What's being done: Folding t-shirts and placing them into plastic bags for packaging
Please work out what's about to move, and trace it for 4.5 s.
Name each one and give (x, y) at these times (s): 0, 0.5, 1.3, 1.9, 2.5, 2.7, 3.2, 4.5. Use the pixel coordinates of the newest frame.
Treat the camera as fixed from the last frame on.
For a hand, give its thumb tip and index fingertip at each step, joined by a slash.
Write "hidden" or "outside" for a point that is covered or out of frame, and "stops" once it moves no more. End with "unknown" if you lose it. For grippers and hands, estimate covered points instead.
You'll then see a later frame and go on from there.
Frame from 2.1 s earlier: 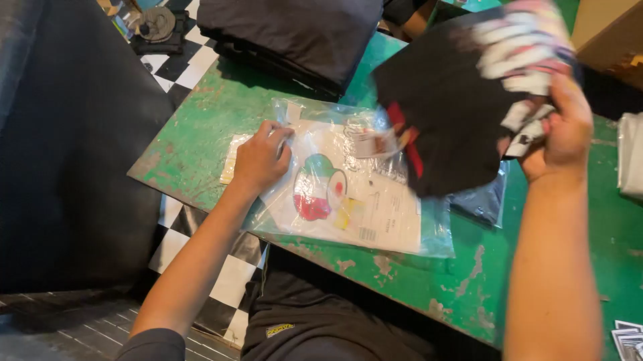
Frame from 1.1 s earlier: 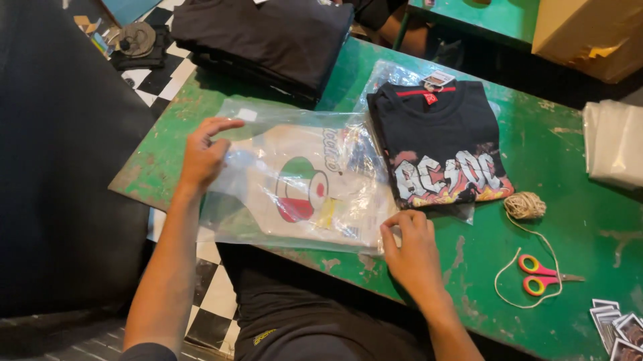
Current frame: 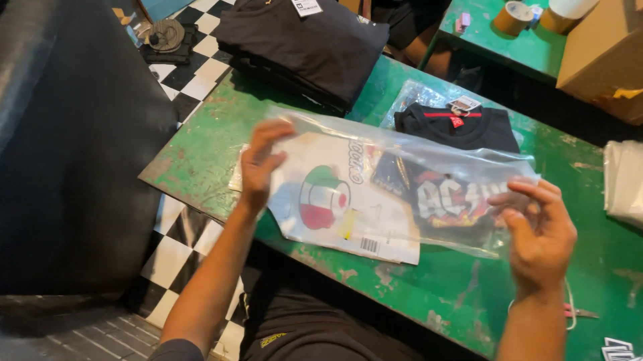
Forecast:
clear plastic bag: (397, 186) (419, 215) (423, 216) (421, 222) (443, 212) (451, 211) (414, 223) (436, 209)
left hand: (286, 156)/(292, 133) (335, 153)/(325, 133) (327, 194)/(321, 171) (321, 173)/(327, 163) (351, 200)/(365, 173) (366, 183)/(368, 182) (328, 203)/(330, 197) (342, 204)/(345, 204)
right hand: (509, 209)/(512, 189) (503, 228)/(477, 219) (459, 248)/(462, 218) (425, 309)/(433, 263) (485, 274)/(474, 255) (503, 279)/(491, 261) (464, 290)/(458, 279) (495, 257)/(477, 268)

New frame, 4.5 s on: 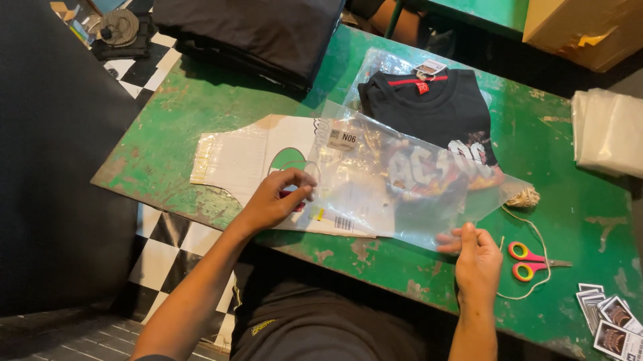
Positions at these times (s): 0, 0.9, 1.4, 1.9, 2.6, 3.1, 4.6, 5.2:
clear plastic bag: (407, 183) (392, 191) (384, 187) (383, 181) (384, 184) (380, 184) (383, 186) (374, 186)
left hand: (310, 188)/(314, 188) (307, 180)/(300, 190) (308, 179)/(303, 172) (359, 183)/(361, 156) (376, 174)/(376, 143) (355, 168)/(340, 136) (329, 152)/(322, 127) (299, 128)/(314, 130)
right hand: (469, 223)/(453, 236) (469, 224)/(471, 240) (462, 223)/(470, 226) (400, 198)/(414, 176) (391, 180)/(407, 154) (388, 182)/(406, 154) (356, 222)/(360, 191) (360, 238)/(361, 222)

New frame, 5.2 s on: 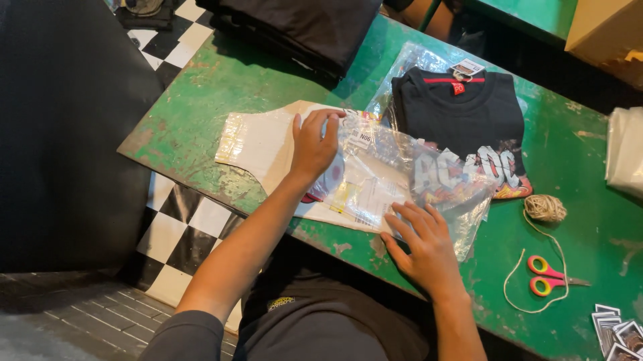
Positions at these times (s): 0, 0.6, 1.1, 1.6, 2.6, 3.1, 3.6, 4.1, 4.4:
small white sticker: hidden hidden (420, 187) (431, 186) (501, 243) stops
left hand: (333, 116)/(347, 119) (400, 195)/(415, 168) stops
right hand: (384, 234)/(387, 218) (409, 187)/(417, 181) (414, 185)/(417, 185) (433, 188)/(433, 183) (497, 245)/(507, 248) (495, 241)/(531, 228) (509, 244)/(540, 224) (505, 217)/(511, 220) (375, 223)/(392, 203)

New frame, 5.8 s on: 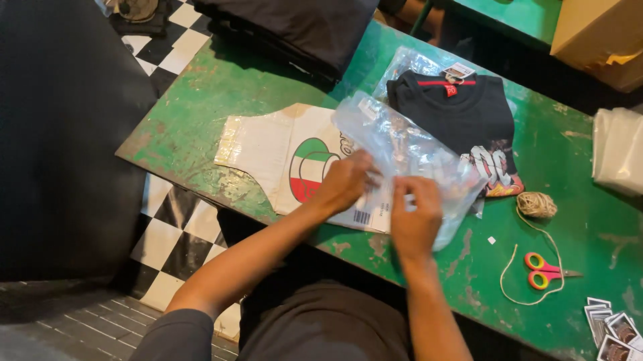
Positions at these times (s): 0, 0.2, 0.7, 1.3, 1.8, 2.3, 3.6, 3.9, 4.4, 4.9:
clear plastic bag: (410, 165) (385, 155) (395, 188) (399, 184) (397, 183) (385, 206) (385, 195) (385, 194) (389, 191) (396, 150)
left hand: (373, 170)/(377, 173) (376, 166)/(373, 134) (361, 170)/(393, 150) (369, 157)/(379, 126) (361, 154)/(374, 135) (347, 156)/(361, 160) (353, 142)/(367, 142) (351, 159)/(369, 144) (353, 157)/(374, 142) (345, 161)/(356, 115)
right hand: (398, 180)/(396, 184) (368, 186)/(364, 187) (420, 192)/(410, 183) (435, 183)/(434, 170) (437, 183)/(439, 161) (437, 198)/(435, 194) (450, 178)/(437, 173) (457, 170)/(452, 161) (407, 181)/(425, 155) (449, 175)/(475, 155)

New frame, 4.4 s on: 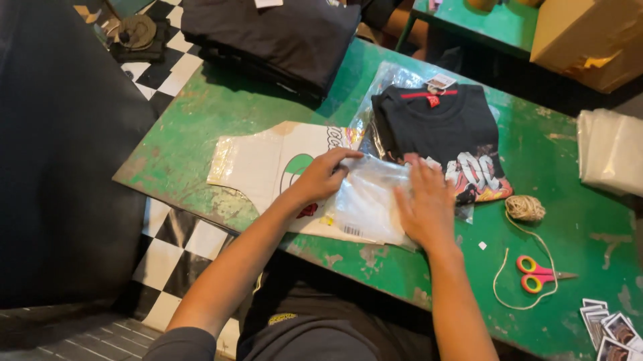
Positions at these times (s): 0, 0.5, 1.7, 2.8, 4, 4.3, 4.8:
clear plastic bag: (380, 201) (383, 160) (392, 184) (386, 199) (511, 176) outside outside
left hand: (343, 169)/(362, 154) (335, 173)/(342, 129) (367, 173)/(371, 154) (348, 162)/(358, 168) (429, 155)/(443, 127) (440, 168)/(453, 156) (443, 166)/(451, 160)
right hand: (396, 190)/(413, 163) (436, 182)/(461, 161) (415, 194)/(414, 181) (429, 198)/(419, 197) (540, 206)/(560, 195) outside outside

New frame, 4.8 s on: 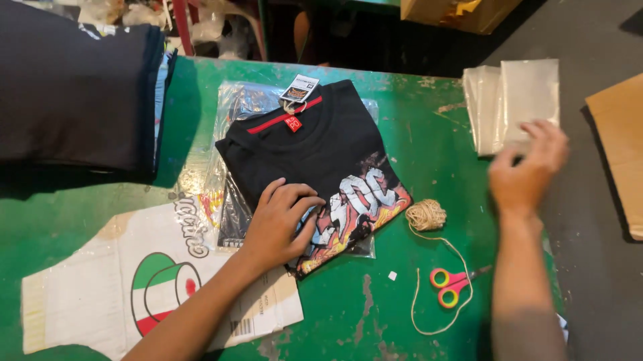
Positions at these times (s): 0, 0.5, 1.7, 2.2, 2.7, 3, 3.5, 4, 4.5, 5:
black AC/DC t-shirt: (314, 174) (314, 174) (307, 188) (302, 209) (284, 280) (272, 284) (273, 320) (277, 317) (262, 251) (276, 206)
left hand: (315, 216)/(322, 205) (306, 230)/(310, 206) (236, 228)/(236, 214) (220, 229)/(225, 213) (208, 228)/(192, 193) (203, 237)/(186, 184) (190, 301)/(197, 240) (260, 252)/(255, 228) (256, 175)/(257, 158) (258, 130)/(261, 118)
right hand: (521, 148)/(522, 127) (314, 195)/(312, 166) (281, 248)/(277, 233) (275, 252)/(271, 249) (207, 348)/(207, 347) (255, 247)/(258, 232) (286, 271)/(302, 238) (282, 250)/(271, 226) (287, 172)/(273, 158) (291, 128)/(282, 116)

